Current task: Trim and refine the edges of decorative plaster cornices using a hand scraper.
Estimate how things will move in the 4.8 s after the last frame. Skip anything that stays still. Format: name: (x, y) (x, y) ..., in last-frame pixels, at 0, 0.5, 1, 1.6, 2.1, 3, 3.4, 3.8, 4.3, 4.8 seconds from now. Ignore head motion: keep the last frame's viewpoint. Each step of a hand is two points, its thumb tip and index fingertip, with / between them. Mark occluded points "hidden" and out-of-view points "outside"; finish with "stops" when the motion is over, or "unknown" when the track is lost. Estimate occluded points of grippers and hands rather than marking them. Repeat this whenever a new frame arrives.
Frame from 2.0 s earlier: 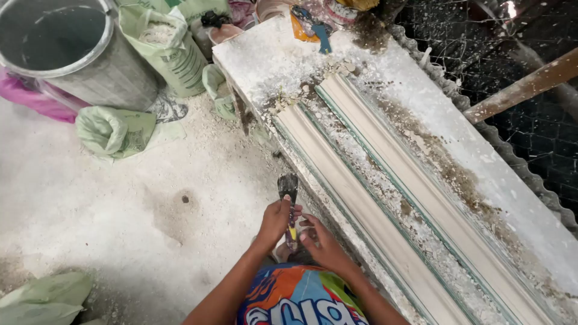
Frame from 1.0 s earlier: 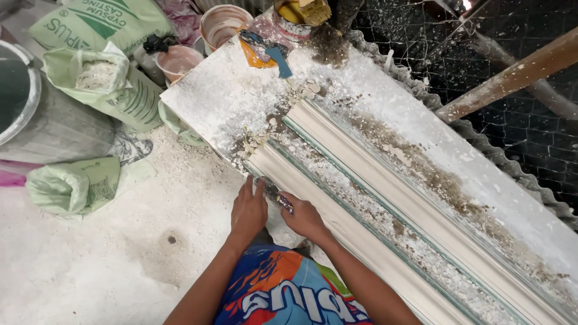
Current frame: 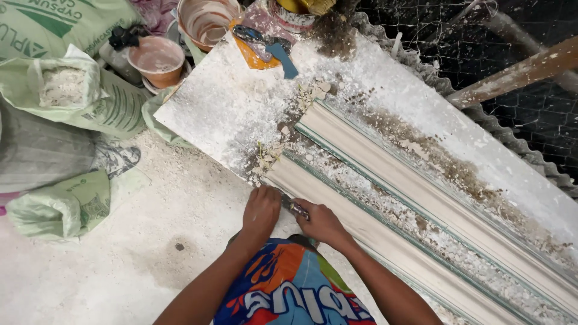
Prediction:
dark metal hand scraper: (287, 202) (290, 203) (297, 208) (295, 201) (273, 191) (281, 170) (285, 172) (289, 173) (293, 174) (301, 178)
left hand: (272, 198)/(275, 193) (274, 197)/(276, 194) (293, 216)/(281, 198) (288, 219)/(292, 205) (255, 171)/(266, 167) (271, 164)/(277, 167) (277, 165)/(283, 169) (281, 167)/(287, 170) (289, 170)/(291, 173) (302, 171)/(299, 173)
right hand: (301, 218)/(295, 202) (300, 218)/(293, 202) (304, 231)/(306, 208) (299, 248)/(307, 226) (305, 218)/(335, 222) (295, 196)/(328, 222) (294, 194)/(327, 222) stops

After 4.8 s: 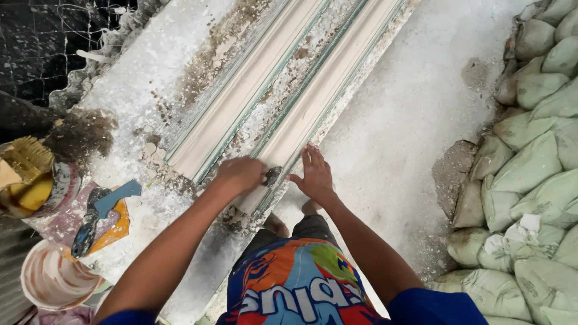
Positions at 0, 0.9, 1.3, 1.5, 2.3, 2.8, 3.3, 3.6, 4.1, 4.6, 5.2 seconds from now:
dark metal hand scraper: (267, 177) (264, 178) (271, 183) (273, 172) (280, 164) (278, 171) (280, 166) (281, 168) (296, 147) (314, 123) (315, 125)
left hand: (260, 177)/(261, 178) (256, 193)/(258, 183) (266, 195)/(266, 185) (264, 183)/(266, 174) (272, 172)/(274, 163) (272, 185)/(272, 173) (273, 182)/(272, 170) (276, 180)/(275, 170) (294, 156)/(292, 148) (315, 130)/(313, 124) (313, 132)/(310, 128)
right hand: (285, 178)/(305, 147) (287, 179)/(306, 150) (287, 180)/(307, 150) (286, 180)/(307, 149) (287, 177)/(307, 147) (297, 159)/(318, 133) (301, 159)/(316, 135) (301, 160)/(316, 135) (303, 158)/(316, 136) (337, 114)/(346, 99) (332, 114)/(345, 95)

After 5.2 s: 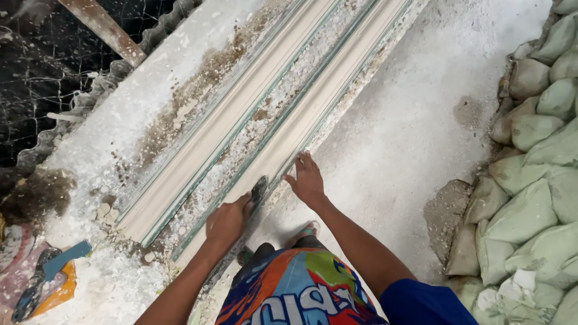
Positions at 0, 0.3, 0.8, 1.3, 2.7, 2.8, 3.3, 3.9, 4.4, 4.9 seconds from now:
dark metal hand scraper: (254, 197) (262, 190) (266, 191) (291, 167) (288, 145) (299, 135) (265, 168) (304, 116) (325, 89) (338, 72)
left hand: (249, 206)/(250, 199) (256, 200)/(258, 193) (257, 204)/(260, 180) (283, 173)/(282, 168) (276, 156)/(278, 147) (287, 147)/(288, 140) (260, 176)/(255, 172) (302, 120)/(299, 119) (323, 91)/(319, 91) (336, 73)/(332, 73)
right hand: (282, 177)/(296, 158) (282, 181)/(295, 162) (283, 180)/(293, 162) (295, 174)/(296, 170) (319, 128)/(320, 113) (321, 125)/(323, 110) (322, 116)/(336, 96) (322, 114)/(335, 97) (325, 112)/(334, 95) (350, 82)/(358, 70)

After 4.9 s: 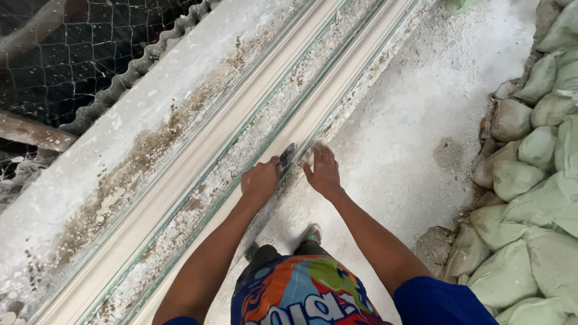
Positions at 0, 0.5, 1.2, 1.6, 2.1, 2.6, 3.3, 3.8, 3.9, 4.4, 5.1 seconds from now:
dark metal hand scraper: (282, 164) (298, 149) (303, 129) (314, 116) (318, 111) (324, 111) (345, 94) (312, 136) (331, 114) (330, 112) (360, 73)
left hand: (278, 168)/(278, 162) (294, 152)/(292, 149) (301, 133)/(299, 134) (312, 119)/(308, 122) (317, 117)/(312, 118) (324, 117)/(317, 117) (344, 105)/(339, 97) (312, 149)/(304, 134) (331, 128)/(328, 118) (328, 122)/(325, 116) (358, 79)/(354, 77)
right hand: (303, 164)/(313, 149) (300, 162)/(313, 143) (328, 132)/(326, 129) (343, 110)/(348, 100) (355, 93)/(367, 69) (362, 84)/(375, 62) (363, 85)/(376, 63) stops

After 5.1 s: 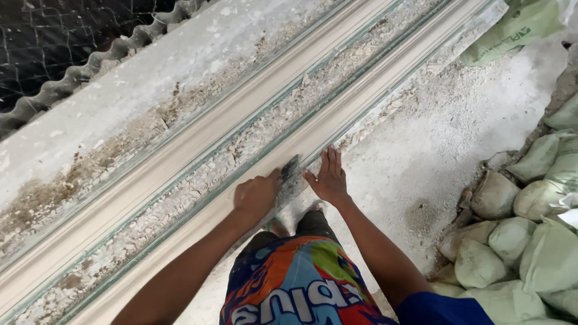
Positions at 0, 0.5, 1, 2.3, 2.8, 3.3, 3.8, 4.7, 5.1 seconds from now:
dark metal hand scraper: (284, 175) (293, 169) (312, 161) (358, 142) (377, 127) (398, 119) (389, 127) (355, 137) (355, 133)
left hand: (276, 184)/(278, 175) (284, 177)/(286, 169) (299, 172)/(305, 155) (345, 156)/(348, 153) (364, 138)/(365, 133) (394, 131)/(385, 124) (385, 138)/(373, 131) (349, 153)/(345, 144) (350, 141)/(346, 138)
right hand: (304, 173)/(326, 149) (307, 175)/(326, 151) (306, 175)/(327, 152) (384, 120)/(399, 97) (387, 120)/(399, 101) (410, 132)/(405, 129) (406, 140)/(403, 144) (369, 127)/(388, 109) (367, 127)/(387, 109)

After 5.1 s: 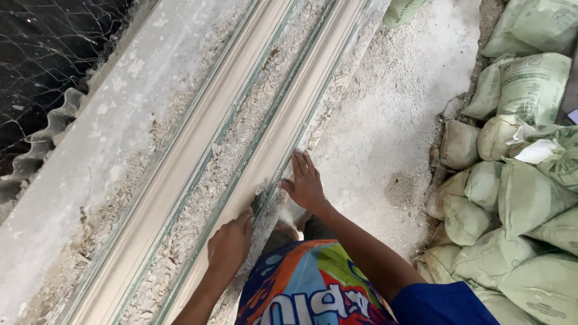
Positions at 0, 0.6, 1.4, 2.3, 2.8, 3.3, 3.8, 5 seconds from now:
dark metal hand scraper: (256, 207) (269, 186) (278, 172) (263, 196) (276, 173) (277, 174) (285, 164) (310, 116)
left hand: (250, 222)/(251, 213) (264, 196)/(266, 191) (274, 178)/(276, 177) (257, 208)/(255, 199) (270, 184)/(270, 178) (271, 187)/(272, 183) (280, 175)/(281, 170) (312, 118)/(304, 139)
right hand: (277, 182)/(293, 155) (281, 183)/(291, 159) (283, 181)/(292, 159) (284, 179)/(298, 151) (285, 179)/(296, 151) (293, 171)/(305, 144) (294, 170)/(304, 143) (345, 142)/(344, 139)

